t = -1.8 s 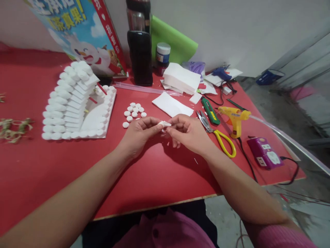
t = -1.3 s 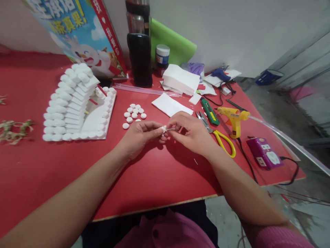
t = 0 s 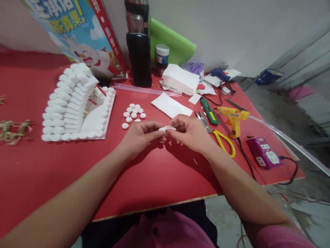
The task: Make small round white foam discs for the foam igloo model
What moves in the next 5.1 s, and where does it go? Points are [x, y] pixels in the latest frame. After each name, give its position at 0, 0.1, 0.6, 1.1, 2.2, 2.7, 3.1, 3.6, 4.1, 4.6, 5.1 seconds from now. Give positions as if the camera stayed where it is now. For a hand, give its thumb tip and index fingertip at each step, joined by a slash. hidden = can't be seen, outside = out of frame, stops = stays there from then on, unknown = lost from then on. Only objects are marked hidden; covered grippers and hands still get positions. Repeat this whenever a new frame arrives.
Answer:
small white foam piece: [166, 129] [166, 128] [163, 127] [161, 127] [157, 121] [153, 117] [152, 117] [153, 117] [153, 119] [153, 117] [156, 118]
yellow hot glue gun: [235, 117] [235, 117] [235, 117] [235, 117] [236, 118] [196, 117] [188, 126] [187, 125] [185, 127] [185, 126] [188, 125]
left hand: [169, 132]/[168, 132] [170, 132]/[168, 132] [169, 131]/[163, 130] [167, 131]/[162, 128] [159, 123]/[153, 125] [155, 120]/[150, 118] [156, 121]/[151, 119] [157, 120]/[152, 119] [158, 122]/[153, 120] [156, 120]/[151, 119] [159, 122]/[154, 122]
right hand: [166, 131]/[171, 131] [167, 132]/[171, 131] [162, 130]/[169, 131] [162, 130]/[167, 131] [225, 123]/[229, 127] [184, 129]/[184, 134] [178, 135]/[178, 137] [177, 134]/[175, 133] [175, 136]/[171, 132] [175, 135]/[172, 131] [178, 133]/[174, 131]

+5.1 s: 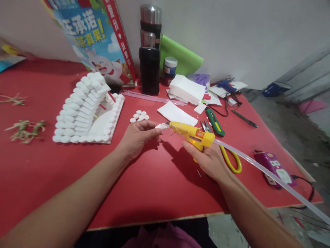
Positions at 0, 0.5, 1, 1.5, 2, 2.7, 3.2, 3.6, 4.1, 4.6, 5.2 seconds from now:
yellow hot glue gun: [194, 136] [196, 136] [192, 139] [192, 137] [189, 140] [191, 139] [194, 135] [230, 123] [247, 130] stops
left hand: [165, 130]/[160, 130] [161, 126]/[156, 127] [156, 125]/[154, 126] [158, 128]/[154, 129] [157, 127]/[154, 127] [162, 127]/[157, 129] [161, 127]/[157, 129] [162, 127]/[157, 130] [164, 129]/[159, 130] [165, 130]/[161, 129] [161, 130]/[163, 129]
right hand: [183, 143]/[179, 140] [184, 143]/[184, 149] [182, 146]/[184, 152] [181, 145]/[182, 149] [180, 148]/[179, 150] [180, 146]/[180, 147] [183, 141]/[182, 145] [213, 129]/[213, 138] [232, 132]/[237, 144] unknown

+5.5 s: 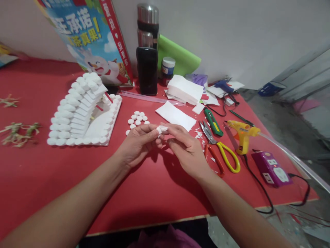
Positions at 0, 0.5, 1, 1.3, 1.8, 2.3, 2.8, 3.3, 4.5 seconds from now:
small white foam piece: [162, 130] [159, 130] [160, 133] [161, 136] [160, 131] [160, 130] [165, 134] [166, 134] [185, 125]
left hand: [164, 131]/[163, 131] [163, 131]/[157, 134] [166, 137]/[156, 137] [168, 140]/[156, 140] [168, 133]/[162, 135] [166, 132]/[166, 132] [170, 136]/[173, 135] [168, 137]/[173, 136] [167, 135]/[160, 140]
right hand: [171, 142]/[158, 128] [166, 144]/[157, 125] [172, 144]/[159, 129] [171, 147]/[160, 128] [166, 147]/[161, 125] [167, 145]/[159, 125] [166, 137]/[169, 136] [167, 136]/[166, 139] [187, 121]/[187, 129]

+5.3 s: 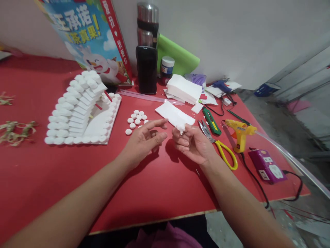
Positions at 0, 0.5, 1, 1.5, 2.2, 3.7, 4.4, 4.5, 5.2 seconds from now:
small white foam piece: [181, 127] [170, 138] [165, 134] [164, 133] [165, 131] [165, 133] stops
left hand: [169, 134]/[169, 124] [172, 143]/[171, 138] [170, 138]/[162, 131] [170, 138]/[162, 131] [167, 137]/[164, 130] [166, 134]/[167, 130] [170, 137]/[169, 134] [170, 138]/[170, 135] [168, 135]/[165, 136]
right hand: [183, 125]/[180, 131] [173, 136]/[171, 141] [169, 137]/[169, 137] [170, 136]/[170, 140] [173, 136]/[170, 134] [168, 139]/[168, 130] [170, 136]/[169, 137] stops

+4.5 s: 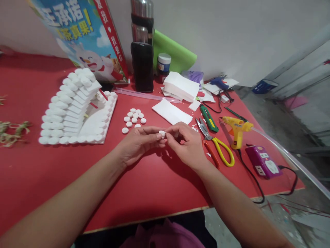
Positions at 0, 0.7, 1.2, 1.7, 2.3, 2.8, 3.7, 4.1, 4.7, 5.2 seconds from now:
small white foam piece: [162, 134] [162, 133] [164, 135] [164, 137] [162, 131] [158, 127] [160, 128] stops
yellow hot glue gun: [238, 127] [238, 127] [238, 127] [238, 127] [238, 127] [246, 127] [192, 142] stops
left hand: [166, 136]/[166, 133] [164, 133]/[161, 134] [164, 135]/[161, 137] [166, 136]/[161, 137] [161, 132]/[158, 132] [154, 128]/[155, 128] [159, 131]/[159, 129] stops
right hand: [167, 134]/[165, 137] [166, 136]/[166, 137] [168, 135]/[169, 138] [167, 136]/[168, 140] [234, 149]/[237, 146] [231, 129]/[229, 132] [184, 149]/[179, 157] [183, 148]/[181, 160] [183, 148]/[185, 162] [184, 149]/[187, 163]

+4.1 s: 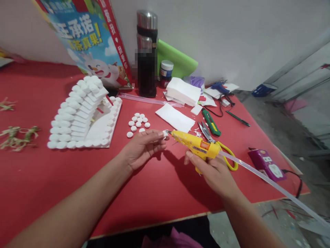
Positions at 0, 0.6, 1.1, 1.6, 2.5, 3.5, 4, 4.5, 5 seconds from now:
right hand: [188, 152]/[187, 164] [189, 152]/[191, 166] [190, 152]/[192, 167] [188, 153]/[194, 168] [190, 154]/[194, 169] [190, 154]/[196, 171] stops

